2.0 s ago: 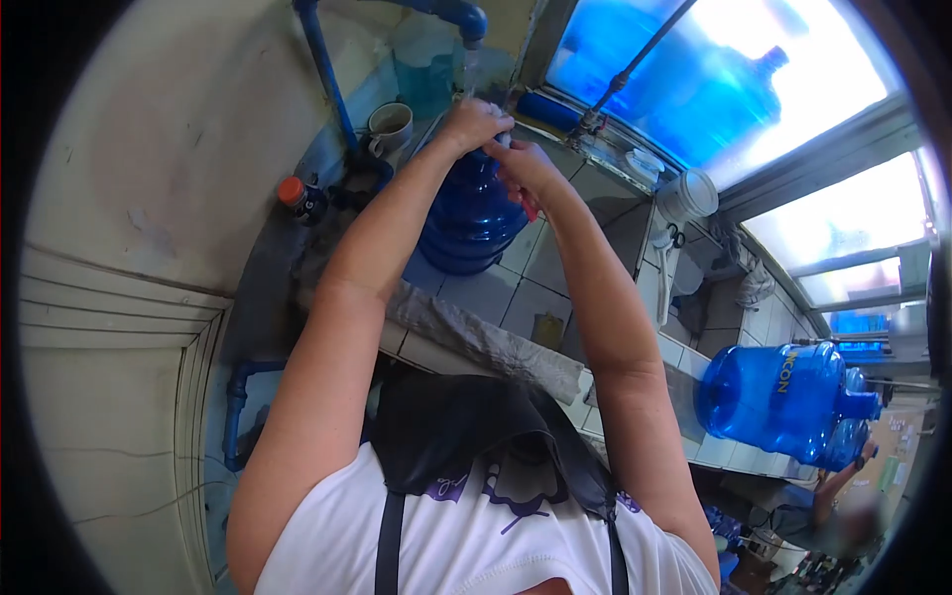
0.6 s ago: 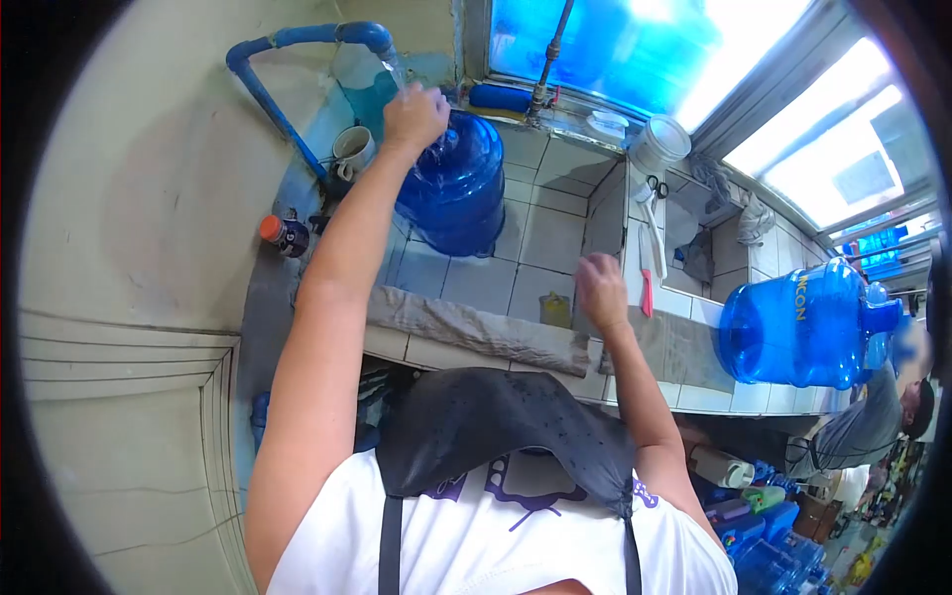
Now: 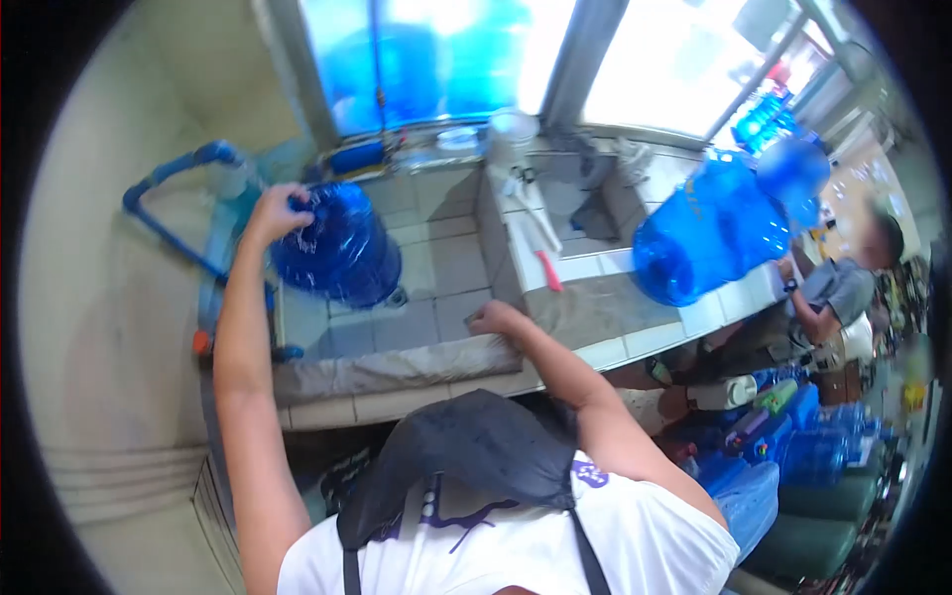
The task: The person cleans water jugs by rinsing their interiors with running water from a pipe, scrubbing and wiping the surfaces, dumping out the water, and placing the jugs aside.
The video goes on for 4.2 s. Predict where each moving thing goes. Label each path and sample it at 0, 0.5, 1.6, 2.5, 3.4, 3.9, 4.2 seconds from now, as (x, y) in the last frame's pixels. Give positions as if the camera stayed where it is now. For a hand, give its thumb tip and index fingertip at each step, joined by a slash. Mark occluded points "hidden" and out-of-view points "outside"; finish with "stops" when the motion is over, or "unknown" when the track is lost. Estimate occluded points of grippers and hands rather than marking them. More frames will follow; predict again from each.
blue water jug with yellow lettering: (336, 245) (343, 236) (335, 235) (341, 236) (374, 236) (376, 209) (394, 216)
left hand: (307, 217)/(300, 201) (302, 196)/(283, 190) (304, 194)/(284, 191) (327, 201)/(305, 194) (228, 249)/(234, 265) (233, 295)/(249, 282) (281, 289)/(300, 286)
right hand: (472, 328)/(476, 322) (468, 330)/(471, 328) (468, 332)/(473, 331) (461, 306)/(464, 312) (494, 208)/(481, 214) (490, 197)/(502, 143) (466, 190)/(489, 123)

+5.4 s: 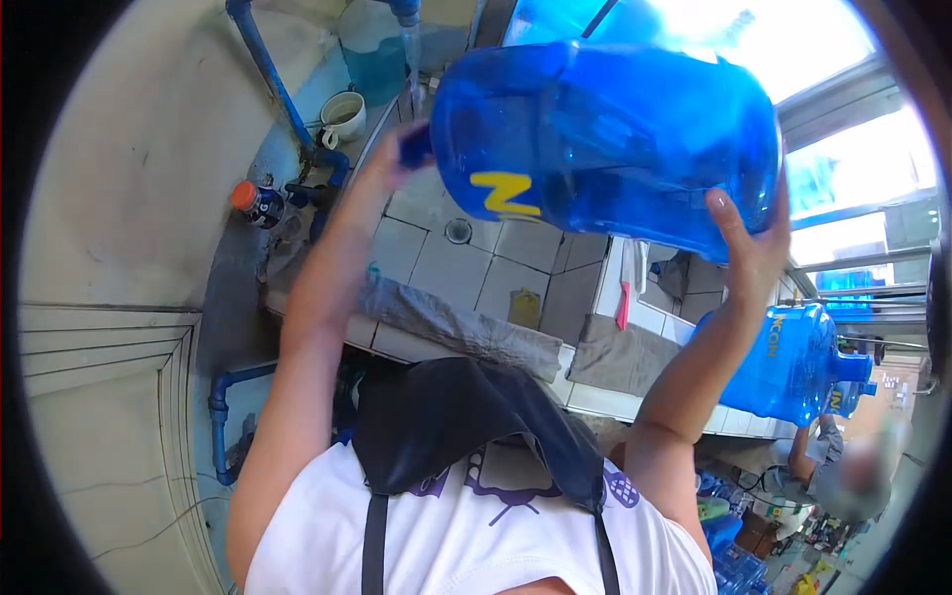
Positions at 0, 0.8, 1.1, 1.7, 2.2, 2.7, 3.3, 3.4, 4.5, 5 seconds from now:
blue water jug with yellow lettering: (598, 146) (448, 178) (446, 165) (443, 156) (445, 151) (440, 152) (438, 154) (437, 153) (473, 164) (519, 187)
left hand: (417, 122)/(434, 121) (473, 93)/(441, 78) (457, 106)/(444, 85) (441, 99)/(426, 80) (442, 95)/(428, 77) (442, 98)/(428, 78) (443, 97)/(426, 77) (443, 97)/(427, 76) (482, 143)/(473, 111) (431, 63)/(414, 56)
right hand: (711, 189)/(764, 145) (517, 304)/(525, 301) (520, 304)/(528, 299) (516, 303)/(523, 304) (514, 306)/(519, 303) (515, 306)/(519, 304) (516, 307)/(521, 306) (515, 307)/(520, 307) (554, 279)/(538, 281) (607, 243)/(567, 239)

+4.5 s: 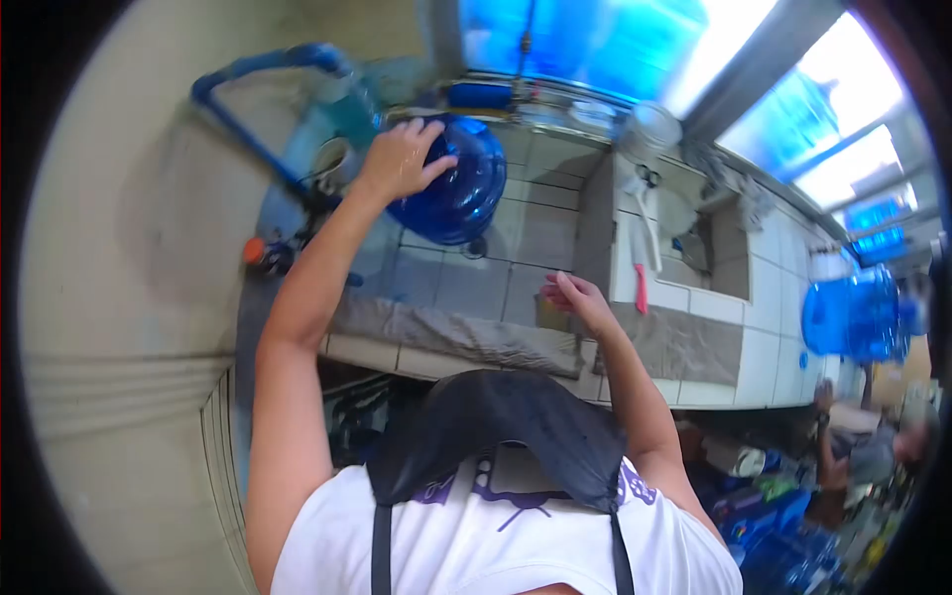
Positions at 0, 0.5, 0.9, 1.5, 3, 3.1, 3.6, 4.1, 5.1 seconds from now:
blue water jug with yellow lettering: (451, 181) (495, 192) (483, 212) (523, 197) (576, 194) (574, 201) (497, 185) (637, 317) (811, 351)
left hand: (453, 160)/(439, 131) (368, 105)/(357, 101) (285, 172)/(297, 174) (332, 200)/(343, 195) (517, 214)/(541, 216) (506, 220)/(530, 222) (484, 216)/(513, 217) (514, 212)/(549, 215) (894, 317)/(898, 286)
right hand: (560, 275)/(550, 280) (606, 228)/(571, 232) (618, 221)/(594, 210) (626, 212)/(646, 169) (561, 287)/(534, 89) (544, 300)/(513, 120) (445, 363)/(364, 262) (627, 444)/(664, 433) (595, 493)/(599, 493)

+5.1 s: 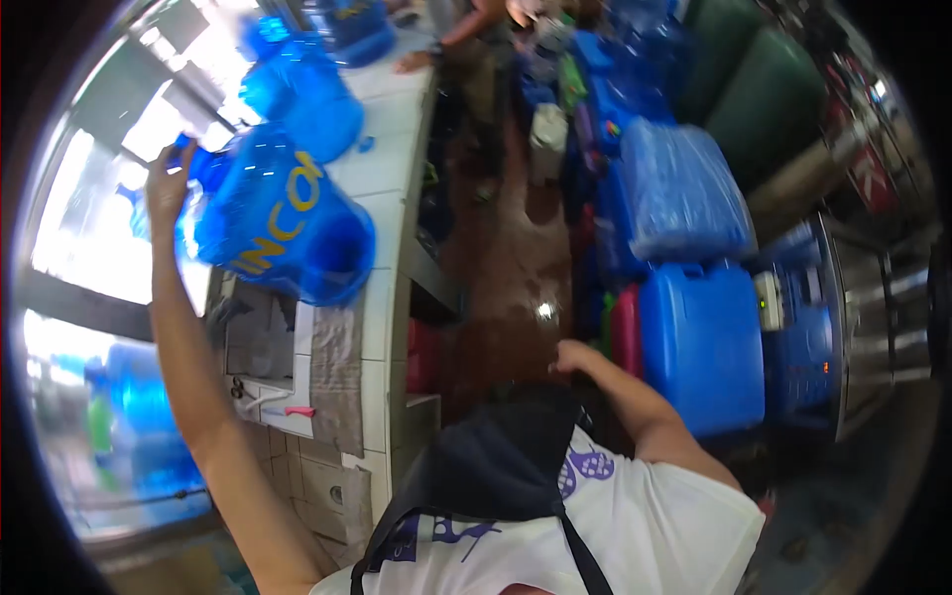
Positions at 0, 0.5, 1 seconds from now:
left hand: (190, 144)/(175, 146) (168, 124)/(161, 127) (188, 130)/(172, 128)
right hand: (550, 370)/(557, 358) (560, 376)/(568, 368) (578, 433)/(586, 422)

